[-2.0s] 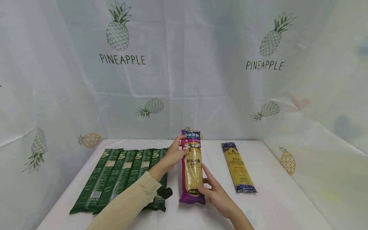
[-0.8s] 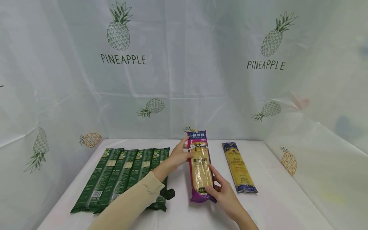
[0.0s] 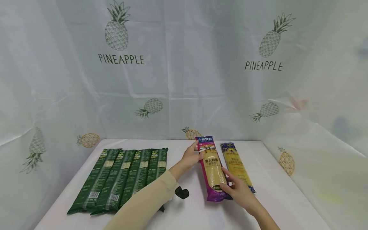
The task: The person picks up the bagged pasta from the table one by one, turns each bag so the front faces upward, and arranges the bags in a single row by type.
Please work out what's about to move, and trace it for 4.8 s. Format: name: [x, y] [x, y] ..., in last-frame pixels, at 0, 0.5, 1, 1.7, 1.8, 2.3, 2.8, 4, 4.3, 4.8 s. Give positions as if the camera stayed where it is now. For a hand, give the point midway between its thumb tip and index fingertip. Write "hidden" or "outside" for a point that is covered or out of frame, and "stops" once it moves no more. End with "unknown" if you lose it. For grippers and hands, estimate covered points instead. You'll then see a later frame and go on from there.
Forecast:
pink and purple spaghetti bag: [212, 169] [218, 170] [219, 170] [219, 168] stops
left hand: [203, 149] [209, 152] [211, 155] [211, 154] [211, 154] [211, 153] [211, 153] [199, 153] [183, 147] [161, 149]
right hand: [222, 179] [228, 179] [228, 180] [229, 179] [229, 179] [229, 178] [231, 178] [217, 180] [207, 181] [184, 183]

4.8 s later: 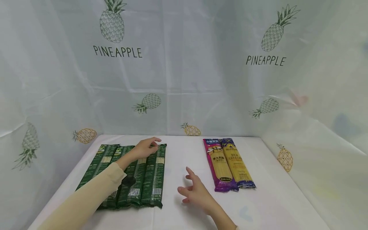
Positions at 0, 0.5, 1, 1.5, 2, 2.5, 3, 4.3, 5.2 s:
green spaghetti bag with red label: [154, 174] [154, 174] [154, 174] [158, 173] [160, 173] [169, 171] [177, 163] stops
left hand: [160, 146] [153, 152] [151, 154] [156, 153] [158, 152] [165, 147] [171, 138] [182, 138] [180, 140]
right hand: [183, 180] [166, 186] [155, 187] [162, 185] [164, 184] [175, 183] [184, 174] [185, 173] [182, 174]

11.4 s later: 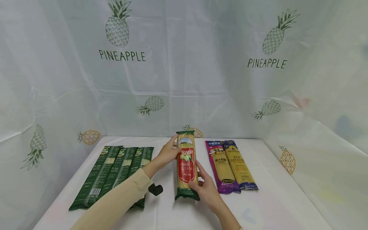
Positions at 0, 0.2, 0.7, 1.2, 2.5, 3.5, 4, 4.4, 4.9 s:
green spaghetti bag with red label: [187, 166] [188, 167] [196, 167] [202, 165] stops
left hand: [180, 141] [181, 143] [188, 144] [193, 145] [195, 150] [196, 150] [195, 150] [192, 151] [182, 155]
right hand: [192, 173] [193, 174] [202, 174] [209, 173] [208, 176] [209, 176] [209, 176] [209, 179] [192, 186]

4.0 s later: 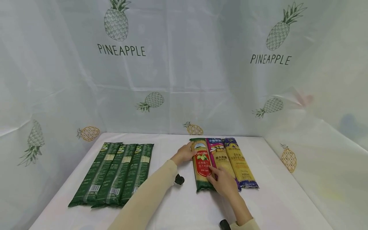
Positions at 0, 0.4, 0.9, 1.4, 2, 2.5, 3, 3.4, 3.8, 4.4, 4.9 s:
green spaghetti bag with red label: [137, 174] [137, 174] [137, 174] [137, 174] [138, 174] [141, 172] [147, 172] [164, 167] [177, 162] stops
left hand: [196, 148] [193, 148] [182, 153] [147, 149] [137, 153] [142, 153] [148, 150] [163, 141] [174, 135] [178, 137] [180, 138]
right hand: [210, 174] [209, 177] [192, 184] [158, 188] [136, 187] [144, 184] [152, 183] [170, 179] [184, 173] stops

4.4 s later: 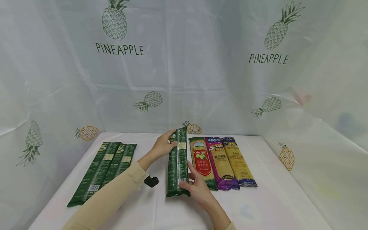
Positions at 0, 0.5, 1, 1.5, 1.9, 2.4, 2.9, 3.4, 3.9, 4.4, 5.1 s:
left hand: [177, 136] [179, 138] [183, 139] [179, 141] [178, 138] [178, 139] [181, 139] [185, 142] [180, 142] stops
right hand: [183, 173] [182, 174] [181, 174] [181, 173] [187, 168] [184, 168] [184, 169] [183, 170] [181, 169] [184, 165] [183, 167]

